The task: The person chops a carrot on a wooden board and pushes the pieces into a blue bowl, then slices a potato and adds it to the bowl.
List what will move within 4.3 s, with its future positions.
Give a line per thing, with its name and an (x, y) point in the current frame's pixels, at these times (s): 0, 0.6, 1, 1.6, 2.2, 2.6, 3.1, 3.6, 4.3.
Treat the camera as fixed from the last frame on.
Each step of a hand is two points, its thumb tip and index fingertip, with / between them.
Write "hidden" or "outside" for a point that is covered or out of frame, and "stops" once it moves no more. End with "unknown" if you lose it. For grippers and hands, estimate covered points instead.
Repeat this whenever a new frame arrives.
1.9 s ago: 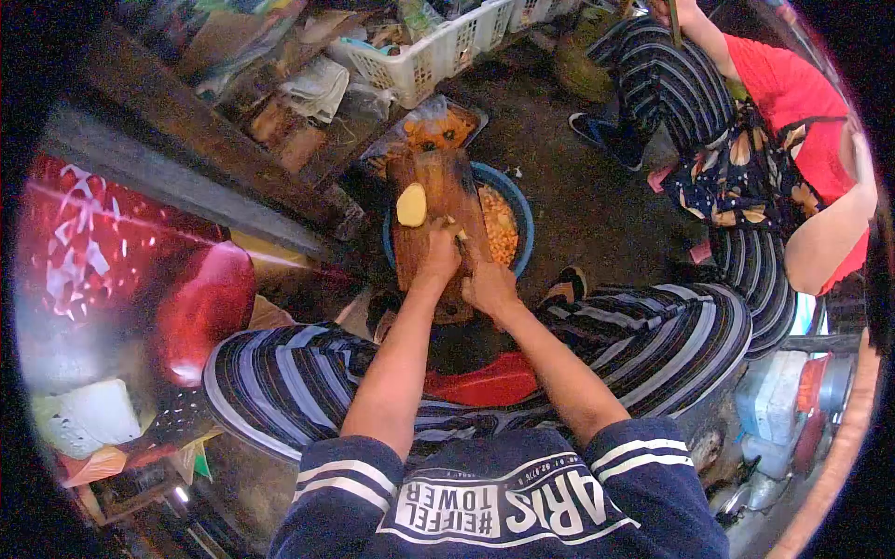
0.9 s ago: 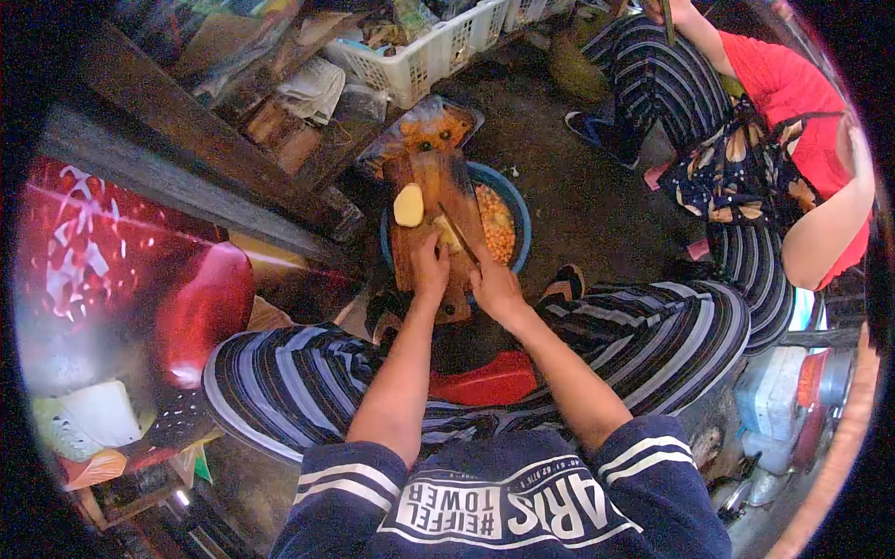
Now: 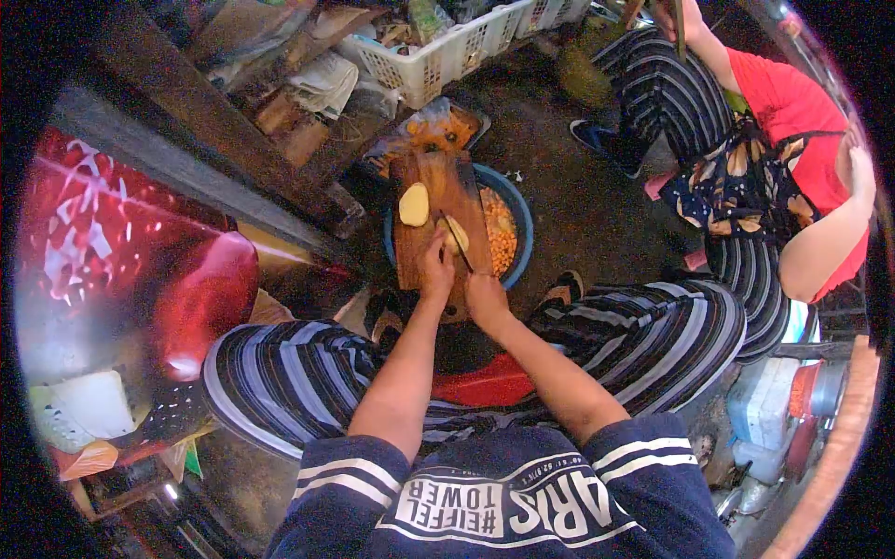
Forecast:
left hand: (448, 246)/(445, 233) (445, 247)/(442, 232) (445, 245)/(441, 232) (450, 247)/(455, 221) (452, 248)/(459, 221) (451, 241)/(444, 213) (440, 244)/(441, 232) stops
right hand: (468, 277)/(477, 283) (471, 272)/(482, 278) (467, 274)/(480, 266) (472, 273)/(486, 254) (474, 275)/(486, 257) (473, 271)/(487, 257) (470, 274)/(482, 282) (470, 285)/(475, 291) (466, 278)/(477, 289)

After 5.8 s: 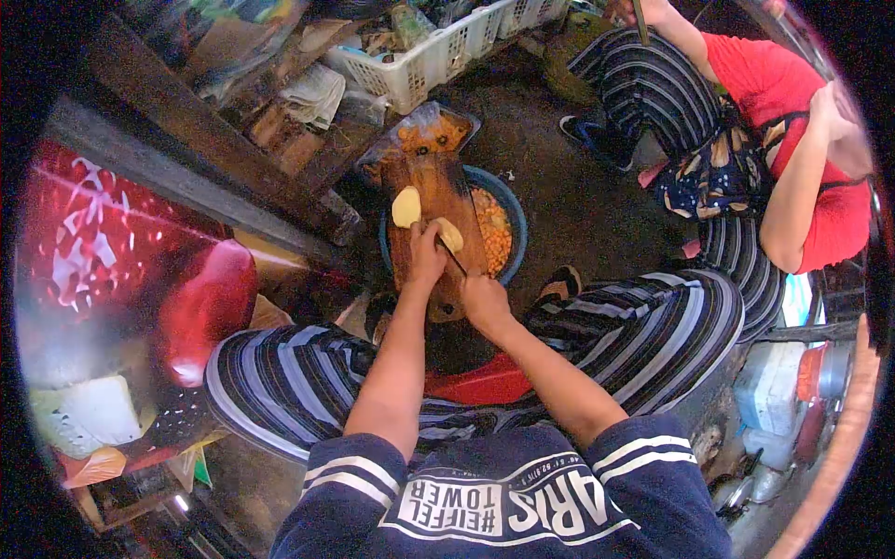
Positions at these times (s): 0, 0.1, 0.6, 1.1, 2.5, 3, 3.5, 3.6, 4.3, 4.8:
kitchen knife with wooden handle: (459, 264) (458, 257) (487, 234) (482, 234) (468, 229) (464, 233) (461, 236) (458, 241) stops
left hand: (438, 247)/(436, 223) (436, 240)/(423, 213) (461, 241)/(431, 214) (456, 241)/(435, 212) (441, 235)/(439, 217) (441, 234)/(435, 218) (434, 236)/(430, 220) stops
right hand: (463, 282)/(475, 285) (467, 281)/(478, 286) (493, 254)/(503, 261) (489, 254)/(499, 262) (476, 247)/(485, 255) (472, 253)/(482, 264) (470, 256)/(478, 263) (469, 262)/(479, 269) stops

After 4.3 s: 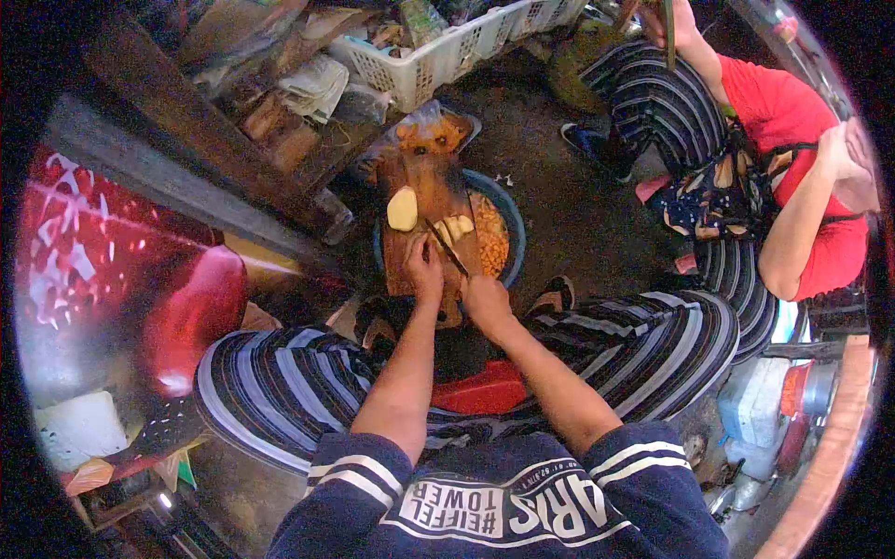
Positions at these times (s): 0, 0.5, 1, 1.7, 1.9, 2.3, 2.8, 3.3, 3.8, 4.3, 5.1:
kitchen knife with wooden handle: (453, 259) (455, 252) (451, 264) (456, 256) (473, 244) (478, 249) (522, 270) (521, 244) (457, 256) (451, 252) (451, 250)
peeled potato half: (449, 232) (449, 232) (449, 234) (457, 225) (477, 215) (487, 222) (487, 222) (487, 222) hidden hidden hidden
peeled potato half: (401, 208) (401, 208) (401, 208) (403, 204) (407, 204) (428, 231) (435, 239) stops
left hand: (432, 244)/(427, 234) (428, 245)/(426, 236) (431, 245)/(428, 239) (406, 209)/(386, 198) (409, 214)/(390, 201) (432, 233)/(411, 222) (439, 262)/(435, 210) (447, 253)/(425, 209) (433, 248)/(433, 220) (432, 247)/(430, 219) (430, 249)/(425, 222)
right hand: (464, 280)/(475, 287) (462, 274)/(472, 283) (459, 289)/(468, 293) (466, 276)/(475, 285) (477, 266)/(485, 277) (481, 264)/(489, 276) (521, 267)/(527, 282) (524, 244)/(536, 258) (463, 270)/(472, 279) (456, 274)/(467, 284) (456, 268)/(466, 273)

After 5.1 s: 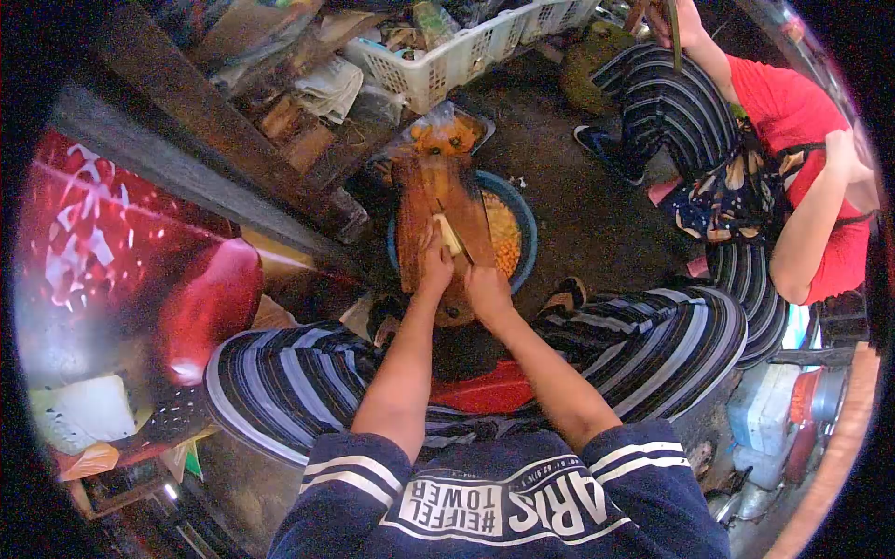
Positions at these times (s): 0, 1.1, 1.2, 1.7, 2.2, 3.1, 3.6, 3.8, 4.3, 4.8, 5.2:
kitchen knife with wooden handle: (463, 249) (457, 251) (457, 249) (452, 251) (452, 256) (446, 252) (448, 252) (448, 251) (446, 260) stops
left hand: (443, 248)/(438, 221) (442, 248)/(438, 223) (439, 248)/(437, 224) (435, 247)/(433, 228) (436, 246)/(435, 227) (428, 241)/(424, 226) (429, 246)/(424, 230) stops
right hand: (468, 267)/(478, 272) (460, 276)/(472, 284) (462, 273)/(474, 280) (459, 275)/(469, 284) (463, 278)/(469, 283) (452, 277)/(462, 280) (461, 277)/(466, 285) (456, 275)/(465, 284) (453, 281)/(462, 287) (458, 283)/(459, 285) (459, 289)/(464, 287)

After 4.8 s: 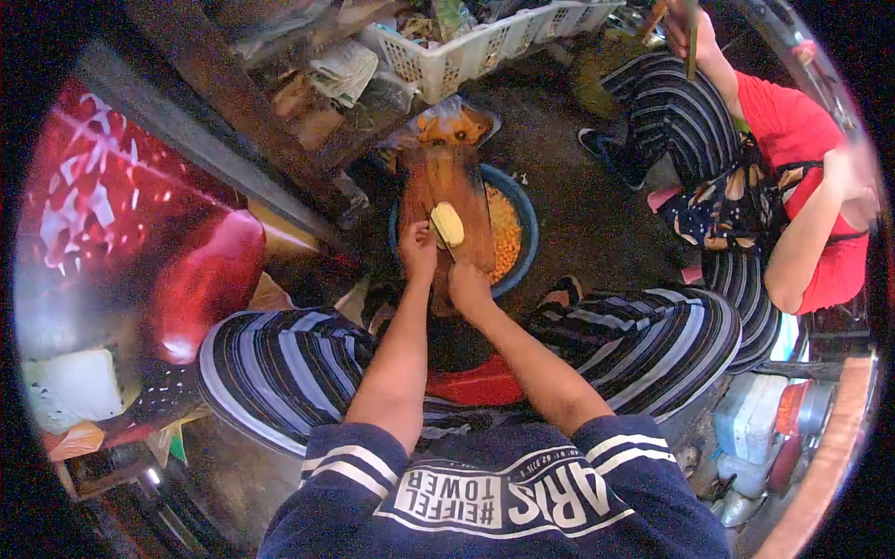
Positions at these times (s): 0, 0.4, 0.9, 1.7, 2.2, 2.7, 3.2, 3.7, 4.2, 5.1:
kitchen knife with wooden handle: (449, 252) (448, 252) (449, 245) (482, 195) (473, 447) (470, 453) (463, 420) (489, 222) (480, 237) (468, 228)
left hand: (431, 233)/(428, 224) (430, 230)/(426, 224) (430, 224)/(422, 223) (471, 227)/(450, 208) (450, 239)/(430, 213) (446, 241)/(429, 212) (448, 237)/(429, 211) (444, 235)/(430, 203) stops
right hand: (458, 274)/(459, 276) (459, 280)/(464, 279) (455, 272)/(465, 275) (467, 216)/(455, 216) (641, 406)/(613, 424) (668, 426)/(632, 452) (628, 354)/(594, 392) (488, 237)/(498, 228) (483, 251)/(493, 252) (474, 246)/(482, 257)

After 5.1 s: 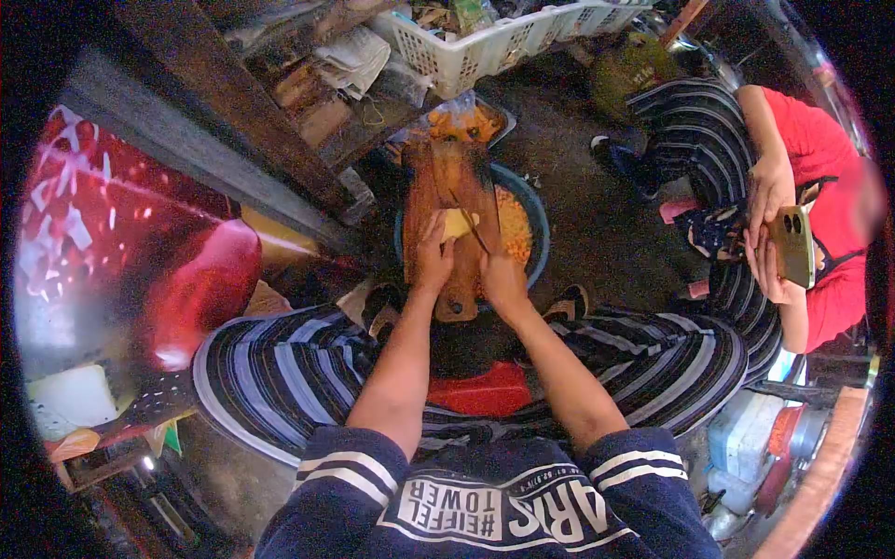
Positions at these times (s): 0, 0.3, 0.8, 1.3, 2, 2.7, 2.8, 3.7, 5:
kitchen knife with wooden handle: (478, 235) (478, 230) (474, 232) (468, 233) (459, 246) (455, 238) (450, 244) (453, 244) (446, 262)
left hand: (450, 236)/(444, 209) (449, 238)/(444, 211) (447, 237)/(438, 211) (439, 236)/(433, 216) (439, 240)/(432, 219) (435, 237)/(428, 223) (432, 235)/(427, 221) (426, 237)/(423, 228) (426, 261)/(425, 256)
right hand: (484, 254)/(492, 266) (485, 251)/(493, 263) (480, 253)/(489, 266) (478, 255)/(486, 264) (460, 266)/(474, 275) (461, 258)/(469, 268) (460, 267)/(470, 278) (460, 264)/(470, 273) (456, 276)/(467, 286)

